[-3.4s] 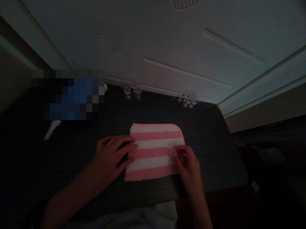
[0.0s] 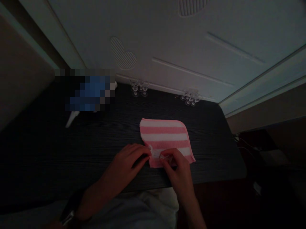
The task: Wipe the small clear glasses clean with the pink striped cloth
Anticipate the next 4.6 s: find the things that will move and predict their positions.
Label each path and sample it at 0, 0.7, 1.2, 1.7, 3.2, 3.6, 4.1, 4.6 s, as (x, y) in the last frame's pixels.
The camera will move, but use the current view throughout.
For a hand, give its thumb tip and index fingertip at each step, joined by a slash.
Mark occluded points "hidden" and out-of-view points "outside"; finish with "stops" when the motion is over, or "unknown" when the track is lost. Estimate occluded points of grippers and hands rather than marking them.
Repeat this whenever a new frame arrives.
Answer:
pink and white striped cloth: (167, 141) (169, 141) (169, 143) (167, 142) (165, 144) (165, 147) (165, 148) (162, 152)
left hand: (148, 158)/(151, 156) (151, 157)/(154, 156) (151, 158)/(152, 157) (150, 156)/(150, 154) (147, 157)/(148, 157) (148, 160)/(149, 158) (146, 161)/(148, 160) (134, 170)/(135, 170)
right hand: (164, 160)/(163, 157) (163, 161)/(162, 155) (170, 159)/(168, 154) (169, 161)/(167, 155) (165, 159)/(166, 158) (166, 160)/(165, 152) (165, 163)/(168, 170) (165, 161)/(163, 162)

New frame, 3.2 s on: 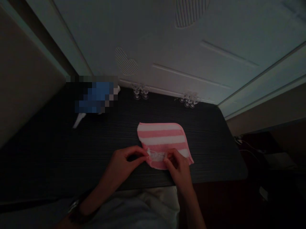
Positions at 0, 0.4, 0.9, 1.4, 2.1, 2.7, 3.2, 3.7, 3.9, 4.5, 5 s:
pink and white striped cloth: (164, 143) (164, 145) (164, 146) (162, 149) (162, 151) (162, 152) (162, 150) (161, 151) (161, 152) (162, 152) (161, 155)
small clear stemmed glass: (159, 156) (160, 154) (159, 159) (158, 159) (151, 168) (136, 161) (138, 164) (138, 165) (159, 165) (140, 162) (183, 160)
left hand: (148, 156)/(148, 156) (148, 158)/(149, 157) (147, 160)/(148, 158) (135, 168)/(136, 168) (132, 170)/(135, 161) (130, 168)/(134, 162) (133, 162)/(135, 159) (133, 163)/(137, 162) (133, 163)/(137, 162) (133, 163)/(137, 161) (135, 159)/(136, 165)
right hand: (164, 158)/(165, 158) (165, 159)/(165, 151) (164, 162)/(167, 168) (164, 160)/(163, 161) (145, 172)/(149, 166) (134, 161)/(136, 163) (139, 156)/(136, 166) (138, 159)/(137, 168) (156, 159)/(156, 166) (143, 156)/(140, 166) (185, 156)/(183, 163)

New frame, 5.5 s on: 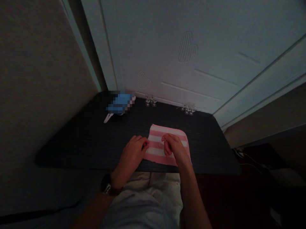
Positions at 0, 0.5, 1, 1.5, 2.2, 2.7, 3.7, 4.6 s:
pink and white striped cloth: (168, 144) (168, 145) (169, 148) stops
small clear stemmed glass: (162, 142) (156, 141) (184, 146) (156, 137) (179, 139) (180, 140) (168, 138) (159, 133)
left hand: (148, 146)/(149, 146) (148, 145)/(149, 147) (151, 147)/(150, 149) (151, 142)/(152, 143) (150, 141)/(152, 143) (149, 141)/(151, 144) (149, 143)/(150, 145) (150, 140)/(151, 140)
right hand: (165, 135)/(163, 141) (157, 135)/(156, 142) (186, 141)/(184, 147) (158, 132)/(156, 139) (181, 135)/(179, 142) (178, 137)/(179, 144) (168, 135)/(169, 142) (161, 127)/(161, 133)

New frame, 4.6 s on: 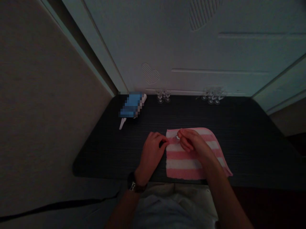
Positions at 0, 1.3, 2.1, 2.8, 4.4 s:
small clear stemmed glass: (177, 137) (210, 137) (173, 134) (217, 133) hidden
left hand: (168, 143)/(168, 143) (168, 142)/(168, 144) (167, 138)/(169, 138) (168, 138)/(168, 140) (169, 150)/(169, 152)
right hand: (179, 129)/(179, 137) (216, 132)/(214, 140) (171, 127)/(172, 136) (217, 126)/(217, 135) unknown

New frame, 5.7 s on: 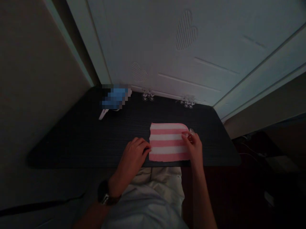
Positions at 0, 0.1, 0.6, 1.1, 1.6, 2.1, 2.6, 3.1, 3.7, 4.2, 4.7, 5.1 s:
pink and white striped cloth: (169, 142) (170, 142) (169, 135) (167, 133) (166, 134) (162, 133) (163, 133) (164, 134) (164, 133) (171, 146) (166, 139) (165, 140)
small clear stemmed glass: (189, 134) (178, 138) (157, 135) (151, 137) (185, 139) (176, 140) (194, 140) (191, 149) (189, 151) (220, 149) (199, 142) (191, 145)
left hand: (150, 150)/(151, 149) (150, 149)/(150, 149) (147, 142)/(148, 143) (144, 139)/(145, 140) (146, 139)/(147, 141) (143, 140)/(144, 141) (145, 146)/(147, 141) (143, 145)/(146, 145) (146, 143)/(147, 142) (149, 138)/(150, 136) (148, 132)/(151, 128) (150, 142)/(154, 134)
right hand: (183, 136)/(182, 133) (174, 140)/(173, 137) (157, 141)/(154, 136) (154, 141)/(150, 137) (183, 141)/(181, 137) (173, 143)/(172, 139) (191, 141)/(190, 139) (191, 149)/(190, 148) (190, 152)/(186, 148) (219, 150)/(210, 144) (201, 144)/(198, 142) (190, 146)/(188, 143)

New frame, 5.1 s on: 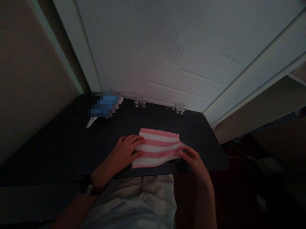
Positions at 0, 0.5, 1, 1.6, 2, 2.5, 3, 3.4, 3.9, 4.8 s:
small clear stemmed glass: (181, 151) (184, 149) (144, 147) (184, 143) (189, 140) (182, 143) (162, 150) (149, 158) (182, 155) (186, 159)
left hand: (141, 151)/(145, 142) (139, 154)/(142, 144) (136, 149)/(137, 145) (137, 147)/(139, 143) (138, 147)/(139, 144) (137, 148)/(139, 144) (140, 156)/(141, 155) (138, 163)/(139, 162) (138, 163)/(140, 163) (137, 165)/(138, 166)
right hand: (180, 153)/(178, 150) (181, 150)/(180, 147) (143, 151)/(144, 145) (184, 139)/(183, 147) (191, 136)/(188, 141) (185, 136)/(180, 139) (160, 148)/(164, 151) (144, 158)/(149, 159) (176, 155)/(180, 158) (179, 155)/(182, 158)

